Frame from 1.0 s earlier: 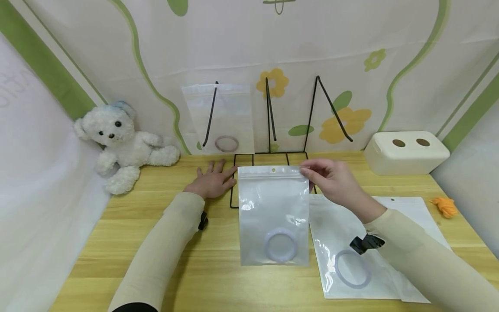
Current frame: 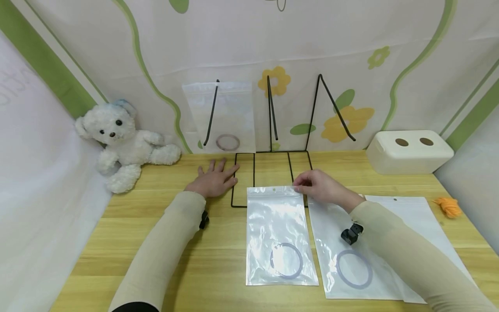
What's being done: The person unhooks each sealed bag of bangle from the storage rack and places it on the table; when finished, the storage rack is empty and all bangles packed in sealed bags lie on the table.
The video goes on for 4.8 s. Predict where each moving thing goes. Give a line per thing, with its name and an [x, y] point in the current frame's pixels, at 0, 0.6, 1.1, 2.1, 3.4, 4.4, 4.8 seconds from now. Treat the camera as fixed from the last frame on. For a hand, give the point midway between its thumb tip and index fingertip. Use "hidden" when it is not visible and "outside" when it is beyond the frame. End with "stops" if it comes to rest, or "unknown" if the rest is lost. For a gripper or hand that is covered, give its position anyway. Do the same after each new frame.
left hand: [238, 172] [239, 172] [239, 172] [238, 172] [216, 156] [191, 115] [190, 106]
right hand: [295, 191] [296, 196] [299, 190] [312, 165] unknown

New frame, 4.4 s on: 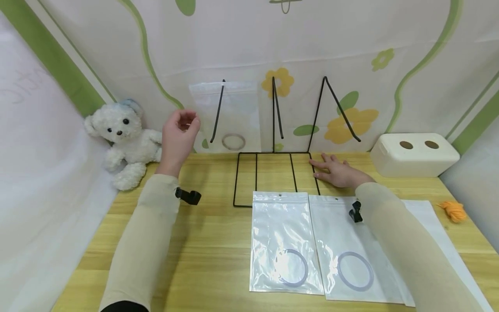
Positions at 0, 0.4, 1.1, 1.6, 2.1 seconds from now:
left hand: [196, 115] [194, 106] [195, 103] [191, 99] [192, 97]

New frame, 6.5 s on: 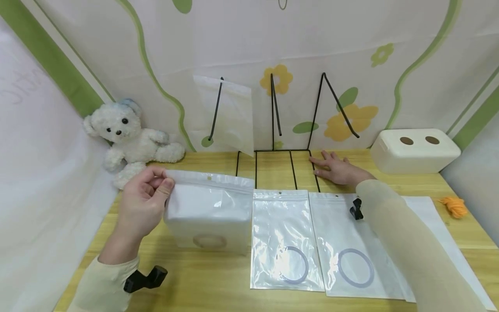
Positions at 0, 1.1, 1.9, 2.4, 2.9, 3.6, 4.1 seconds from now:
sealed bag with brown bangle: [209, 212] [218, 236] stops
left hand: [170, 181] [197, 195] [198, 196] [198, 196] [196, 168] [197, 116] [195, 92]

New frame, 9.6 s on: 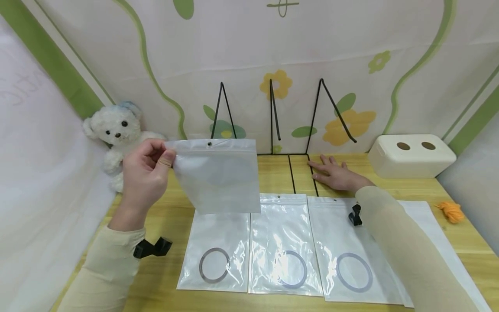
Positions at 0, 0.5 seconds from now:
sealed bag with white bangle: [218, 176] [208, 187]
left hand: [170, 152] [158, 161]

